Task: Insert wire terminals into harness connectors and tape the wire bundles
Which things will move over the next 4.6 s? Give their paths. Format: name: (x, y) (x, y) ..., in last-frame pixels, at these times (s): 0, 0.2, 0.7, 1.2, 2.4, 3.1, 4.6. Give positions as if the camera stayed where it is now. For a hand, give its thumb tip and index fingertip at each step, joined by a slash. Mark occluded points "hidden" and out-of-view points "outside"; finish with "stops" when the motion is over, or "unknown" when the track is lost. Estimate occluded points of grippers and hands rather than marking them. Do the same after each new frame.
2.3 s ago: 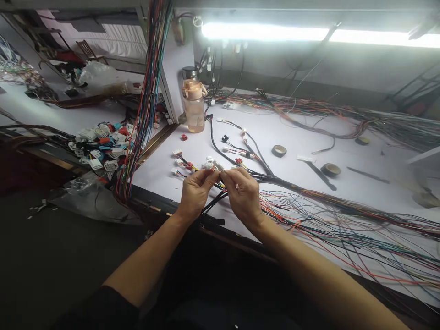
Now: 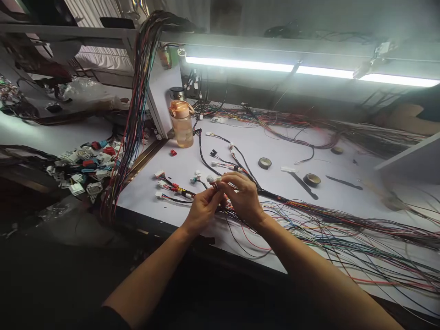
wire harness with white connectors and loose colored wires: (223, 199) (223, 203) (237, 211) (239, 210) (236, 209) (232, 209) (234, 199)
left hand: (224, 191)/(226, 200) (227, 195)/(228, 205) (237, 208)/(236, 218) (238, 208)/(238, 212) (236, 202)/(235, 211) (228, 202)/(231, 211) (230, 187)/(234, 189)
right hand: (219, 182)/(218, 185) (220, 190)/(217, 191) (242, 201)/(242, 196) (243, 197)/(242, 188) (244, 200)/(245, 197) (237, 190)/(237, 187) (238, 178)/(235, 181)

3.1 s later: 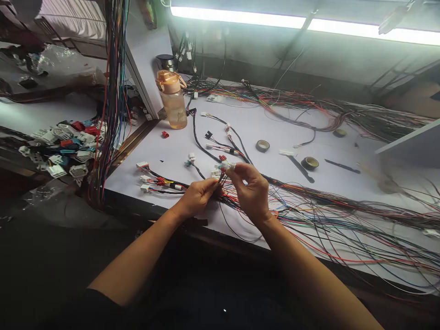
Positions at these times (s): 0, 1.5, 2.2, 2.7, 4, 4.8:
wire harness with white connectors and loose colored wires: (224, 192) (226, 183) (231, 190) (230, 192) (217, 192) (217, 189)
left hand: (221, 185)/(223, 194) (223, 170)/(227, 173) (231, 185)/(232, 192) (226, 198)/(233, 196) (209, 182)/(212, 190) (211, 182)/(207, 184)
right hand: (229, 172)/(230, 169) (231, 160)/(228, 164) (233, 179)/(228, 171) (239, 192)/(235, 185) (246, 180)/(241, 181) (237, 162)/(237, 161)

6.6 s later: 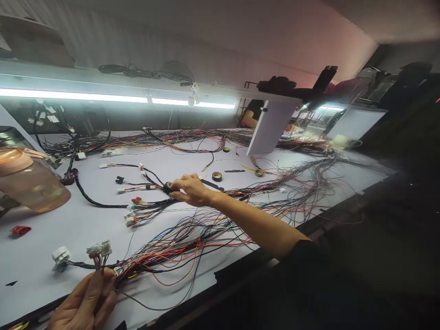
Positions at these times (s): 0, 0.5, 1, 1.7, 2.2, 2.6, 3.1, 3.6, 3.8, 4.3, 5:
wire harness with white connectors and loose colored wires: (124, 270) (126, 278) (120, 280) (117, 293) (124, 288) (125, 286) (129, 283) (128, 289) (127, 290) (128, 284) (136, 275)
black tape roll: (168, 188) (144, 249) (127, 265) (127, 267) (131, 268) (127, 270) (128, 266) (129, 266) (129, 263) (125, 261) (121, 269)
left hand: (107, 275)/(103, 272) (113, 272)/(125, 276) (114, 275)/(123, 288) (100, 285)/(126, 295) (115, 277)/(124, 298) (116, 277)/(125, 297) (124, 271)/(124, 296) (123, 273)/(125, 280) (124, 274)/(127, 280) (123, 274)/(128, 292) (131, 281)/(130, 284)
right hand: (171, 197)/(171, 193) (142, 262)/(147, 258) (127, 276)/(138, 273) (124, 280)/(134, 269) (127, 281)/(137, 276) (118, 272)/(123, 266) (112, 270)/(134, 269) (128, 261)/(136, 252) (131, 269)/(137, 265) (127, 270)/(130, 268) (117, 257)/(134, 264)

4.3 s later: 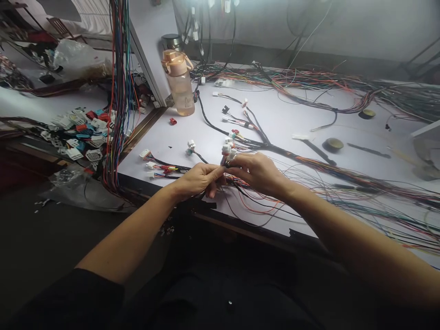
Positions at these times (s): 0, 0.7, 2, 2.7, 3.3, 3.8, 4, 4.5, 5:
wire harness with white connectors and loose colored wires: (227, 179) (234, 177) (220, 181) (237, 182) (231, 175) (223, 177) (227, 175) (231, 173) (235, 178)
black tape roll: (228, 163) (225, 166) (225, 173) (227, 159) (239, 157) (243, 177) (261, 142) (247, 143) (245, 144)
left hand: (229, 169)/(225, 184) (232, 177)/(227, 180) (225, 170)/(224, 169) (233, 176)/(230, 186) (230, 169)/(230, 171) (228, 161)/(225, 166) (228, 163)/(226, 167) (229, 171)/(233, 173) (234, 175)/(224, 186)
right hand: (228, 169)/(228, 170) (229, 155)/(232, 169) (220, 186)/(223, 182) (218, 164)/(232, 166) (248, 163)/(233, 151) (241, 185)/(242, 184) (249, 148)/(251, 151) (235, 150)/(241, 150) (236, 156)/(239, 152)

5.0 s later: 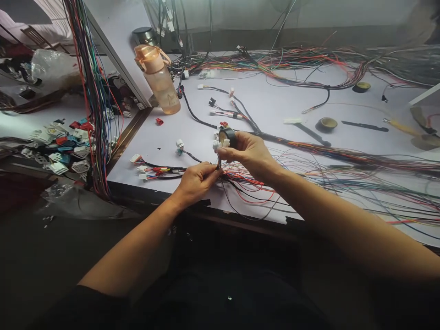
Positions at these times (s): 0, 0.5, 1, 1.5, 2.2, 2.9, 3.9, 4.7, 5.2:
wire harness with white connectors and loose colored wires: (223, 174) (224, 174) (222, 169) (215, 167) (215, 172) stops
black tape roll: (228, 138) (232, 135) (233, 137) (240, 158) (221, 165) stops
left hand: (223, 171)/(214, 183) (224, 171)/(229, 167) (220, 164)/(222, 174) (209, 159)/(215, 169) (215, 164)/(225, 160) (213, 163)/(223, 154) (212, 163)/(223, 158) (213, 163)/(220, 170) (214, 164)/(221, 171)
right hand: (218, 152)/(223, 147) (222, 147)/(225, 145) (225, 148)/(225, 141) (245, 156)/(248, 178) (218, 173)/(230, 181) (214, 175)/(227, 181) (216, 173)/(229, 182) (218, 173)/(228, 181) (223, 173)/(227, 180)

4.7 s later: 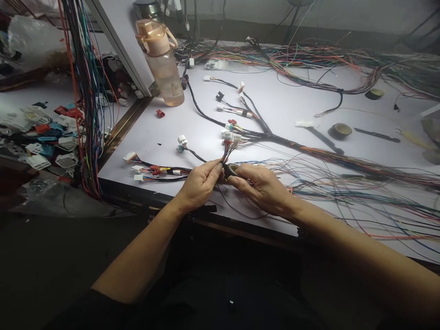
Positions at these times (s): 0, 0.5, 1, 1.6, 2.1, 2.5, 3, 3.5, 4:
wire harness with white connectors and loose colored wires: (222, 178) (224, 177) (227, 177) (228, 175) (228, 176) (227, 178) (223, 177) (230, 177) (238, 177)
black tape roll: (230, 171) (231, 172) (245, 169) (246, 175) (245, 164) (233, 168) (229, 170) (229, 162) (230, 167)
left hand: (224, 166)/(230, 174) (225, 167)/(231, 175) (223, 168)/(234, 163) (224, 169)/(235, 161) (223, 167)/(233, 163) (227, 173)/(236, 156) (223, 166)/(229, 163) (227, 174)/(223, 180) (231, 179)/(227, 184)
right hand: (230, 178)/(240, 187) (236, 180)/(238, 186) (253, 174)/(248, 179) (240, 162)/(248, 174) (246, 174)/(249, 175) (232, 176)/(235, 178) (228, 176)/(232, 179) (234, 177)/(229, 175) (219, 168)/(236, 174)

